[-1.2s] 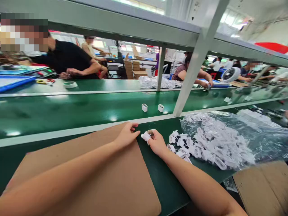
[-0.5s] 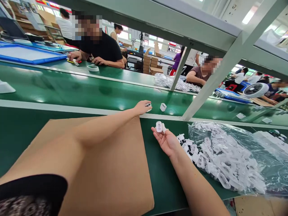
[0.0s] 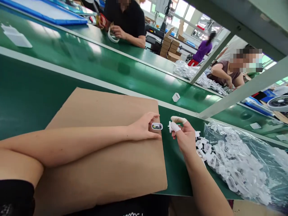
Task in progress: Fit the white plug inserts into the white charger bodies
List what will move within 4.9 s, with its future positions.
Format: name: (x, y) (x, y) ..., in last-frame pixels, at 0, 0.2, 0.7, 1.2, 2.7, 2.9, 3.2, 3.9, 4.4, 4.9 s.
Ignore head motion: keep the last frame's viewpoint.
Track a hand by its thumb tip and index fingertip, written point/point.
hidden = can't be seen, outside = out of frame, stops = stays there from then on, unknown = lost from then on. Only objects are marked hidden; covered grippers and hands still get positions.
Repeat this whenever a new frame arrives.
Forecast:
white charger body: (157, 126) (158, 127) (157, 128) (156, 128) (120, 76) stops
white plug insert: (172, 127) (169, 124) (165, 129) (165, 129) (123, 74) stops
white charger body: (176, 97) (176, 97) (176, 97) (176, 97) hidden (142, 84) (155, 119) (162, 127) (159, 127) (156, 126)
white plug insert: hidden hidden hidden hidden (235, 145) (239, 144) hidden (145, 114) (134, 115) (138, 118)
left hand: (160, 136)/(162, 119) (159, 133)/(159, 128) (160, 132)/(156, 131) (160, 133)/(155, 132) (149, 90)/(146, 86) (153, 91)/(149, 87) (165, 126)/(159, 120) (161, 132)/(161, 130) (161, 132)/(159, 131) (161, 132)/(158, 132)
right hand: (171, 122)/(172, 117) (165, 128)/(166, 122) (160, 127)/(156, 122) (161, 127)/(157, 124) (186, 129)/(187, 120) (179, 125)/(179, 118) (173, 128)/(175, 118) (165, 127)/(167, 121) (163, 125)/(160, 120) (163, 125)/(161, 122)

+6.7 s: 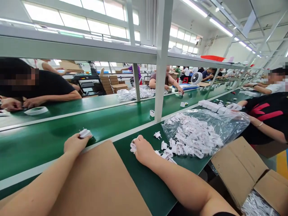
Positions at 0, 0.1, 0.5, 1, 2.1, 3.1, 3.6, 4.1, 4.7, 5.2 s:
white charger body: hidden (84, 135) (62, 139) stops
white plug insert: hidden (80, 132) (56, 137) stops
white charger body: (152, 113) (152, 113) (152, 113) (152, 113) (129, 119) (121, 163) (126, 162) (129, 161) (132, 160) (131, 160)
white plug insert: (133, 146) (132, 147) (129, 153) (132, 151) (138, 141) (145, 143) (144, 148) (144, 151) (144, 153) (134, 154)
right hand: (137, 151)/(133, 145) (134, 153)/(132, 146) (121, 162)/(123, 149) (122, 154)/(126, 146) (132, 139)/(137, 134) (122, 150)/(122, 146) (119, 161)/(113, 159) (118, 163)/(110, 163) (124, 161)/(115, 165) (126, 163)/(117, 162)

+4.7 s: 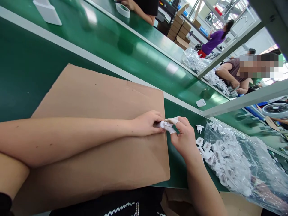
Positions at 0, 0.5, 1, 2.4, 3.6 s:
white charger body: (162, 124) (156, 121) (157, 119) (138, 69) (138, 69)
white plug insert: (164, 124) (156, 117) (160, 117) (140, 64) (140, 64)
white charger body: (201, 103) (201, 103) (201, 103) (201, 103) (166, 124)
white plug insert: hidden hidden hidden (186, 139) (173, 121)
right hand: (173, 128)/(166, 124) (168, 128)/(164, 121) (187, 150)/(190, 141) (184, 143)/(186, 134) (175, 123)/(175, 115)

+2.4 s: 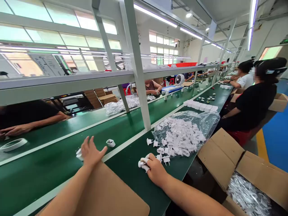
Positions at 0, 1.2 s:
white charger body: (111, 143) (96, 191)
white plug insert: (143, 163) (112, 174)
right hand: (144, 166)/(138, 161) (114, 173)/(109, 168)

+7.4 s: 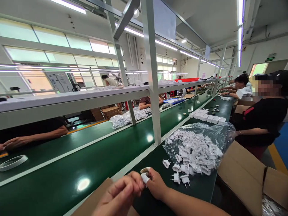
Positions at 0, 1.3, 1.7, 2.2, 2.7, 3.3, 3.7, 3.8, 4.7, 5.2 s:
white plug insert: (145, 177) (146, 175) (145, 172) (144, 174) (146, 170) (146, 170) (146, 170) (146, 171) (146, 168) (149, 163)
left hand: (129, 174)/(132, 184) (143, 171)/(144, 171) (142, 169)/(144, 171) (139, 168)/(142, 171) (140, 165)/(142, 173) (143, 170)/(144, 172) (143, 169)/(143, 171) (143, 169)/(143, 171) (141, 169)/(143, 170) (143, 169)/(143, 169)
right hand: (140, 175)/(141, 174) (140, 175)/(144, 163) (141, 171)/(141, 162) (139, 175)/(140, 172) (143, 169)/(143, 167) (143, 168)/(144, 168) (143, 169)/(144, 169) (142, 170)/(144, 169) (145, 167)/(146, 165) (150, 164)/(151, 163)

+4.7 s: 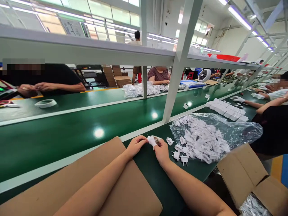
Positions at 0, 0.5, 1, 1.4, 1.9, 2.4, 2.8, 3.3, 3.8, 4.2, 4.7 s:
white plug insert: (152, 140) (155, 137) (156, 139) (154, 142) (153, 141) (153, 141) (152, 141) (147, 146) (147, 151) (151, 141) (145, 147)
white charger body: (186, 106) (186, 106) (186, 106) (186, 106) (186, 106) (186, 106) (186, 106) (186, 106) (186, 106) (154, 116) (127, 167)
left hand: (147, 139)/(148, 141) (148, 139)/(149, 140) (149, 140)/(149, 141) (149, 140)/(148, 142) (147, 139)/(145, 138) (147, 139)/(147, 140) (148, 138)/(147, 140) (146, 134)/(142, 133) (155, 119)/(152, 114) (154, 118)/(153, 115) (138, 163)/(139, 151)
right hand: (151, 139)/(152, 137) (155, 138)/(156, 138) (154, 139)/(155, 138) (153, 142)/(155, 137) (152, 141)/(152, 136) (152, 144)/(152, 138) (151, 142)/(151, 138) (149, 147)/(148, 146) (151, 154)/(147, 151) (151, 143)/(149, 141) (144, 148)/(145, 146)

